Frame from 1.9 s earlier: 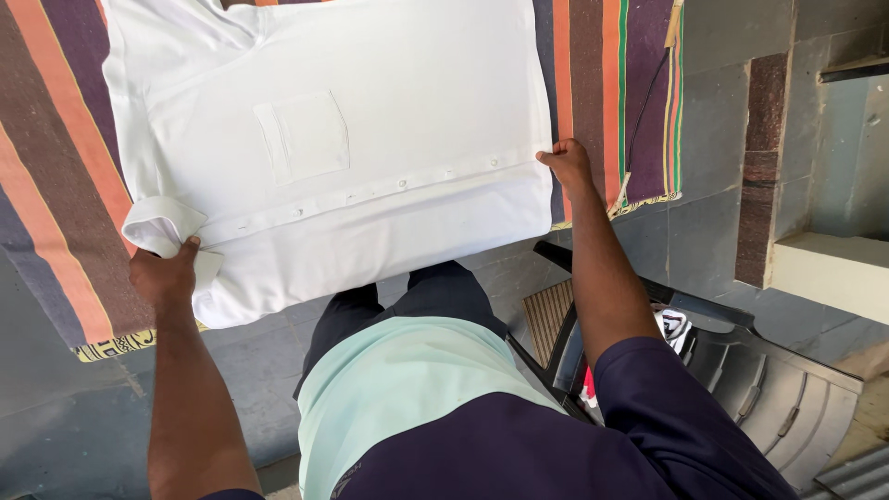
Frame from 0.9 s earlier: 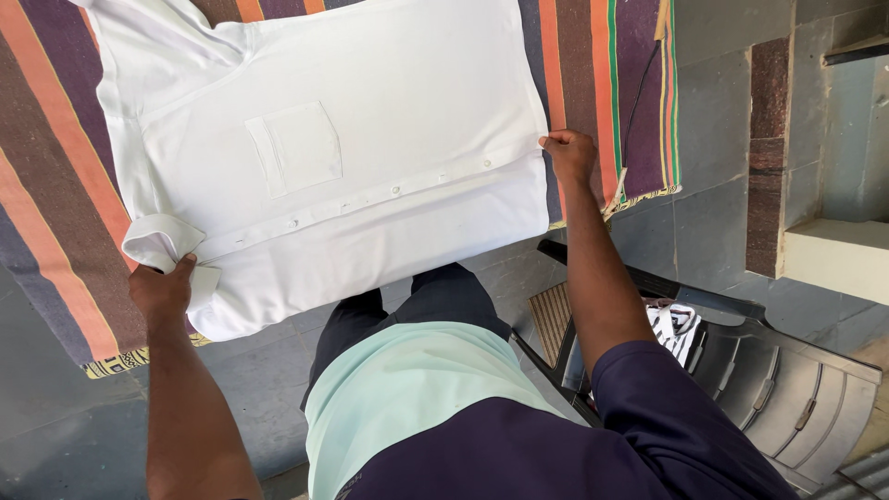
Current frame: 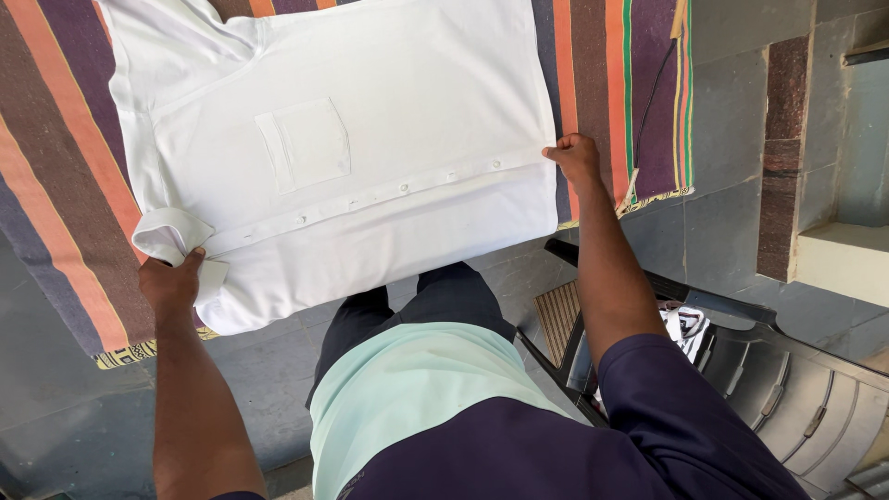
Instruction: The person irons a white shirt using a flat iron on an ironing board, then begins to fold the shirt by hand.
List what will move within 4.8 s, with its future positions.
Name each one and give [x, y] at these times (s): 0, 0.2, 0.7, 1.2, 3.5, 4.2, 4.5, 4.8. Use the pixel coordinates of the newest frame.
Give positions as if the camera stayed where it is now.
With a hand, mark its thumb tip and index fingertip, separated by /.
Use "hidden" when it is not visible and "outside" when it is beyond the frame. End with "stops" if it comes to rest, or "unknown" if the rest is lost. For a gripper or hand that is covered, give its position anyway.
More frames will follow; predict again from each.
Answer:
white shirt: [344, 156] [345, 155] [347, 155] [358, 153] outside outside outside outside
left hand: [203, 251]/[183, 251] [203, 251]/[183, 253] [205, 250]/[186, 250] [207, 246]/[190, 246] outside outside [60, 71]/[22, 33] [117, 114]/[89, 90]

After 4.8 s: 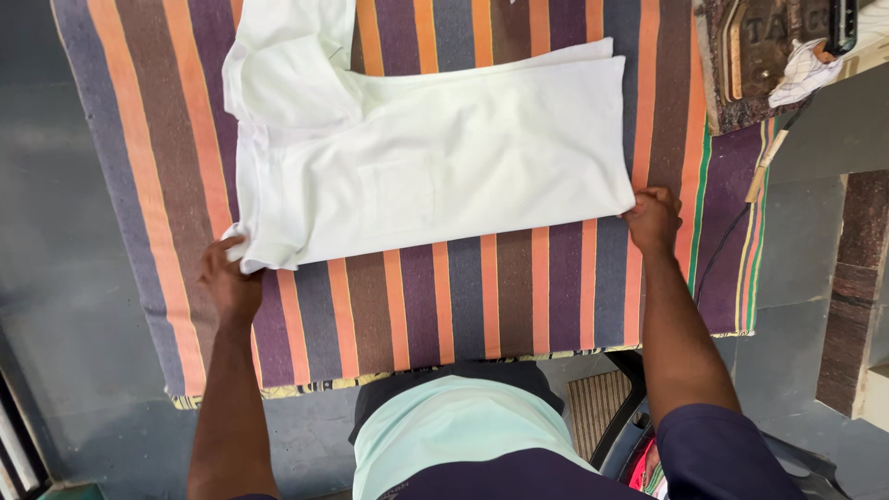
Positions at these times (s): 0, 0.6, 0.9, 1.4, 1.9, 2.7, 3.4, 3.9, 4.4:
white shirt: [424, 160] [430, 143] [441, 141] [418, 134] [426, 211] [446, 227] [436, 242] stops
left hand: [266, 264]/[252, 248] [249, 99]/[225, 93] [271, 56]/[252, 69] [216, 130]/[231, 152] [239, 391]/[259, 398] [335, 354]/[307, 349] outside/[320, 497] [389, 247]/[363, 233] [384, 232]/[358, 221]
right hand: [622, 215]/[627, 209] [634, 82]/[636, 65] [587, 70]/[586, 50] [618, 149]/[622, 150] [591, 312]/[593, 307] [596, 354]/[600, 338] [579, 305]/[581, 297] [523, 188]/[524, 178] [522, 164]/[526, 164]

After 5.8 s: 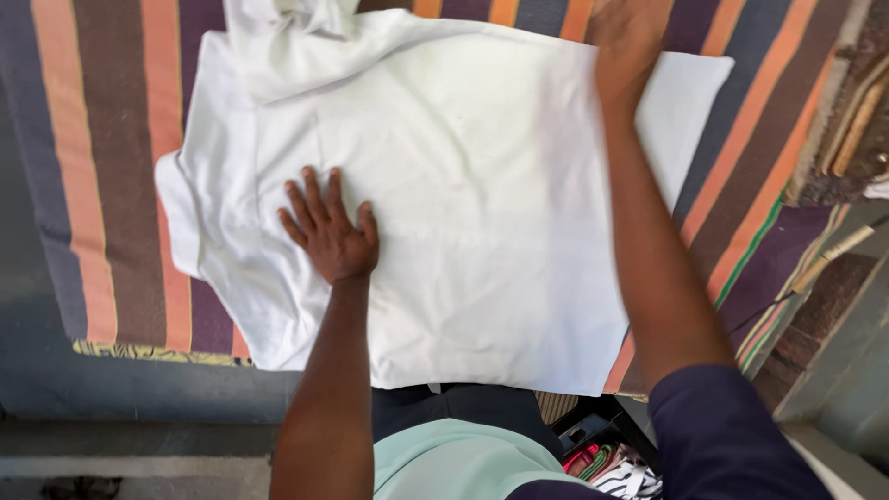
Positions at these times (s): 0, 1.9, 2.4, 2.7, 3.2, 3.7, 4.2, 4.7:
white shirt: [431, 215] [431, 221] [422, 208] [425, 209] [421, 205] [412, 205] stops
right hand: [579, 35]/[597, 7] [615, 51]/[621, 31] [608, 48]/[613, 36] [610, 45]/[615, 35] [599, 43]/[612, 30] [555, 100]/[602, 51] [508, 189]/[547, 148] [447, 282]/[474, 242]

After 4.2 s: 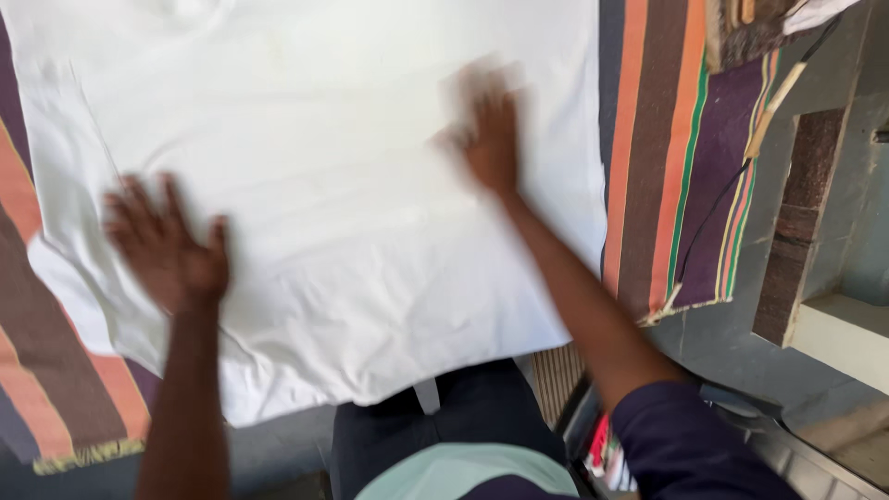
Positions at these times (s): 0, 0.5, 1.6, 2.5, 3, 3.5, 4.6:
white shirt: [340, 187] [340, 187] [385, 226] [370, 215] [272, 293] [326, 261] [349, 201]
left hand: [232, 206]/[179, 167] [297, 326]/[251, 297] [196, 417]/[170, 424] [385, 421]/[375, 394] [340, 458]/[351, 432] [348, 440]/[372, 408] [342, 343]/[307, 310]
right hand: [425, 142]/[446, 83] [395, 261]/[404, 209] [591, 301]/[613, 308] [580, 310]/[615, 291] unknown

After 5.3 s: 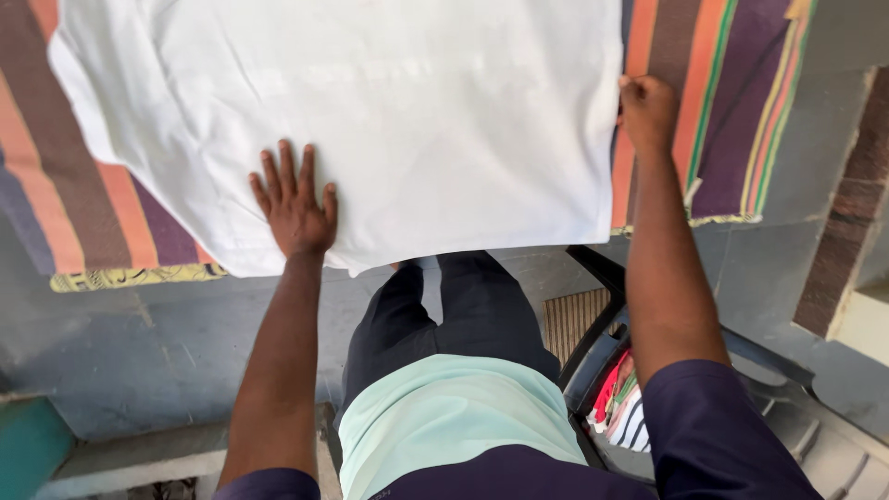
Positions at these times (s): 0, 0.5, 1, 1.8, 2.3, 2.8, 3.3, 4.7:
left hand: [331, 181]/[308, 145] [331, 179]/[310, 143] [279, 183]/[242, 165] [183, 189]/[183, 220] [183, 193]/[188, 224] [76, 107]/[83, 116] [106, 83]/[94, 88] [304, 195]/[264, 160]
right hand: [622, 78]/[618, 91] [631, 70]/[632, 75] [625, 143]/[635, 149] [627, 184]/[634, 182] [634, 186]/[639, 201] [631, 72]/[645, 82] [611, 39]/[628, 45] [403, 215]/[402, 166]

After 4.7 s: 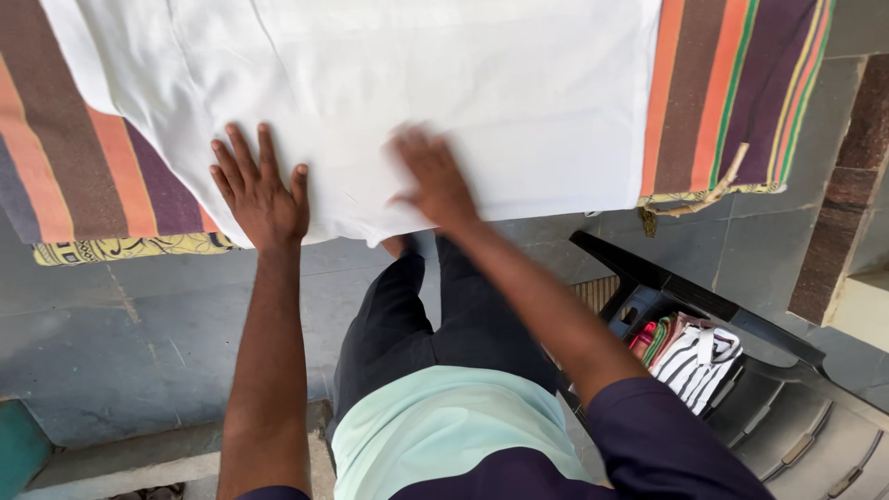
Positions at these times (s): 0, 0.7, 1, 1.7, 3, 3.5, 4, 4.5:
white shirt: [375, 83] [375, 83] [375, 83] [408, 48] [423, 50] [423, 50] [423, 50] [414, 47]
brass flat iron: hidden hidden hidden hidden outside outside [472, 171] [360, 182]
left hand: [311, 165]/[268, 128] [308, 145]/[255, 111] [357, 139]/[313, 96] [206, 180]/[194, 196] [381, 74]/[328, 64] [345, 90]/[295, 65] [311, 159]/[265, 156] [274, 210]/[264, 216]
right hand: [409, 193]/[411, 141] [520, 83]/[558, 37] [495, 95]/[527, 42] [300, 230]/[284, 176] outside outside [504, 187]/[516, 175] [376, 199]/[383, 182]

